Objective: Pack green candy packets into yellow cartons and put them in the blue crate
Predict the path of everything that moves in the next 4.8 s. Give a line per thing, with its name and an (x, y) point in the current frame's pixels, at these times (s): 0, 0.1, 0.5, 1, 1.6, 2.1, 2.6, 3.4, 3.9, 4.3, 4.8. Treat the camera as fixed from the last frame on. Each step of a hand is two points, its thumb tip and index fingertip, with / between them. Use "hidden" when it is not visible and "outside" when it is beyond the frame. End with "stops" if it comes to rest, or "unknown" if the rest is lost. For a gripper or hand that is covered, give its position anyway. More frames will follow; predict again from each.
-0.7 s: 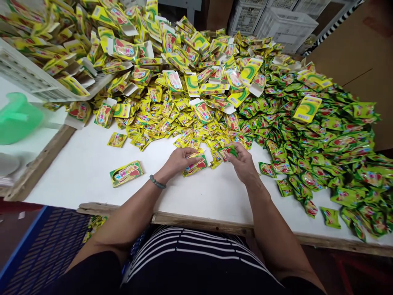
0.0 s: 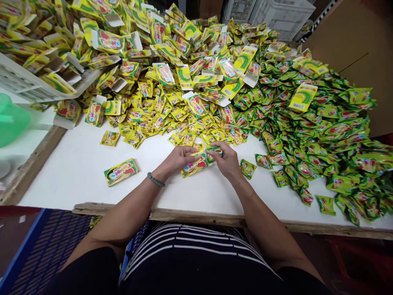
yellow carton: (195, 166) (196, 165) (196, 166) (188, 152) (194, 163) (198, 166) (197, 165) (198, 166) (199, 162) (197, 159) (198, 163)
green candy packet: (213, 153) (213, 153) (210, 152) (200, 143) hidden hidden hidden hidden hidden hidden hidden
left hand: (205, 159)/(203, 157) (206, 158)/(204, 158) (206, 158)/(203, 155) (195, 149)/(190, 142) (204, 157)/(204, 151) (207, 162)/(208, 151) (209, 161)/(209, 156) (210, 160)/(208, 153) (209, 155)/(203, 143) (207, 151)/(201, 144) (208, 155)/(198, 146)
right hand: (210, 149)/(209, 148) (208, 150)/(208, 148) (207, 154)/(204, 142) (206, 153)/(212, 152) (209, 150)/(216, 148) (209, 156)/(212, 155) (210, 153)/(213, 151) (207, 153)/(206, 143) (206, 151)/(204, 156) (206, 152)/(203, 154) (207, 152)/(203, 151)

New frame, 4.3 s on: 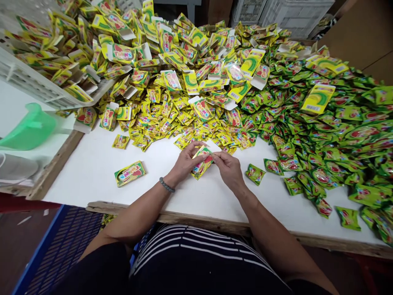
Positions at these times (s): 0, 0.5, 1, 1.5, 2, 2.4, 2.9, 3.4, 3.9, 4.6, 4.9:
yellow carton: (202, 163) (204, 167) (205, 168) (206, 164) (184, 169) (165, 174) (138, 180) stops
yellow carton: (201, 109) (201, 109) (201, 109) (201, 109) (201, 109) (201, 109) (201, 109) (201, 109) (201, 109) (209, 141) (214, 160)
green candy packet: (255, 174) (255, 174) (255, 174) (255, 174) (255, 174) (242, 172) (239, 161) (229, 161) (236, 153) (247, 149) (241, 152)
left hand: (212, 155)/(207, 147) (213, 159)/(203, 149) (212, 158)/(207, 150) (211, 152)/(207, 144) (194, 159)/(192, 156) (187, 151)/(179, 151) (196, 156)/(185, 152) (213, 156)/(206, 143) (224, 151)/(216, 136) unknown
right hand: (211, 156)/(208, 157) (212, 156)/(209, 155) (214, 158)/(211, 154) (214, 158)/(212, 144) (224, 161)/(224, 159) (234, 169)/(238, 159) (235, 160)/(239, 162) (227, 161)/(227, 155) (232, 152)/(234, 149) (244, 147)/(248, 146) (239, 149)/(243, 145)

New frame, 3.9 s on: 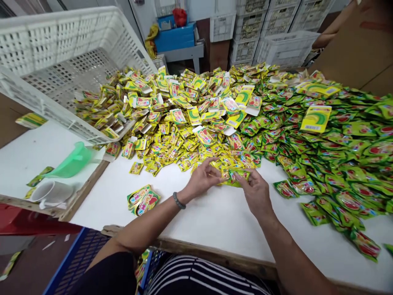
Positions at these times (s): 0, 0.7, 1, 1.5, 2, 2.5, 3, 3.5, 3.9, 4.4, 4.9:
yellow carton: (204, 137) (212, 165) (216, 183) (218, 187) (219, 186) (218, 185) (217, 181) (217, 184) (218, 188) (218, 184) (220, 184)
green candy packet: (236, 176) (248, 172) (243, 175) (236, 177) (231, 176) hidden hidden hidden hidden hidden hidden
right hand: (234, 175)/(237, 172) (245, 170)/(250, 168) (241, 172)/(246, 168) (235, 174)/(236, 172) (229, 176)/(232, 173) (228, 176)/(228, 167) (226, 176)/(226, 180) (225, 177)/(223, 173) (229, 183)/(229, 178) (225, 183)/(225, 172) (223, 182)/(226, 164)

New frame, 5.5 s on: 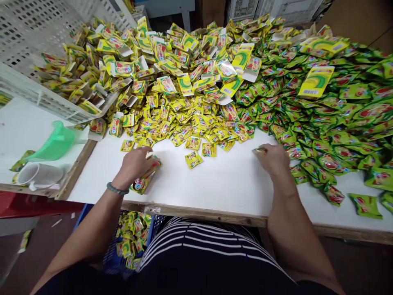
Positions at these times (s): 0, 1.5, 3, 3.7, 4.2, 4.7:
yellow carton: (166, 85) (166, 85) (209, 155) (209, 158) (208, 159) (208, 156)
green candy packet: (260, 152) (212, 153) (233, 145) (222, 146) hidden hidden
left hand: (159, 158)/(155, 155) (214, 149)/(207, 153) (217, 149)/(209, 153) (219, 158)/(216, 151) (218, 152)/(213, 146) (215, 149)/(210, 141)
right hand: (255, 150)/(258, 148) (209, 155)/(211, 148) (228, 143)/(229, 141) (220, 145)/(223, 150) (216, 148)/(214, 153) (215, 149)/(213, 141)

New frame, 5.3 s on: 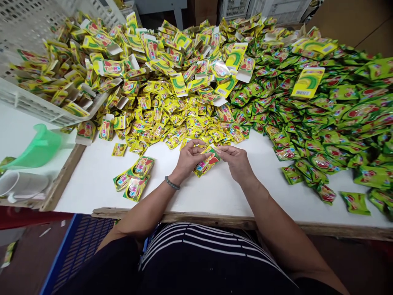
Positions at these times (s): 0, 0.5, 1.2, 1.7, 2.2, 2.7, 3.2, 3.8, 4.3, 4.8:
yellow carton: (207, 161) (202, 163) (199, 163) (120, 159) stops
green candy packet: hidden hidden hidden (272, 132) (238, 150) (244, 143) (232, 150) (232, 147) (250, 136) (239, 142)
left hand: (213, 155)/(204, 145) (208, 153)/(203, 147) (206, 149)/(199, 142) (161, 146)/(160, 140) (223, 127)/(220, 121) (231, 146)/(218, 140) (231, 144)/(223, 148) (236, 140)/(226, 142) (216, 97)/(217, 96) (221, 146)/(219, 125)
right hand: (213, 151)/(211, 151) (214, 156)/(208, 154) (205, 158)/(199, 147) (264, 134)/(274, 129) (249, 138)/(251, 142) (239, 142)/(241, 140) (229, 149)/(231, 142) (227, 146)/(227, 137) (245, 134)/(244, 135) (238, 142)/(240, 139)

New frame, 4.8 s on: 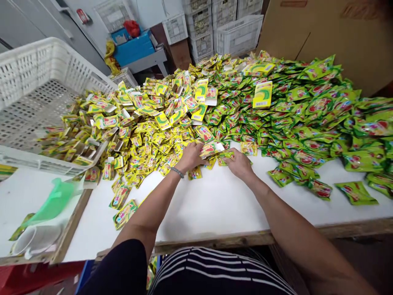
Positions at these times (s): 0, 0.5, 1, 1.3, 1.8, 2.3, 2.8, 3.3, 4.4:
yellow carton: (209, 150) (200, 163) (202, 177) (205, 180) (204, 179) (201, 179) (202, 181) (199, 170) (202, 179)
green candy packet: (225, 157) (220, 158) (219, 163) (218, 166) (211, 165) (210, 166) hidden hidden hidden
left hand: (210, 164)/(204, 145) (206, 170)/(200, 164) (203, 169)/(198, 173) (210, 177)/(206, 174) (211, 179)/(209, 174) (207, 180)/(207, 172) (208, 182)/(208, 174) (203, 169)/(195, 160) (207, 175)/(198, 165)
right hand: (224, 157)/(226, 153) (215, 156)/(218, 154) unknown

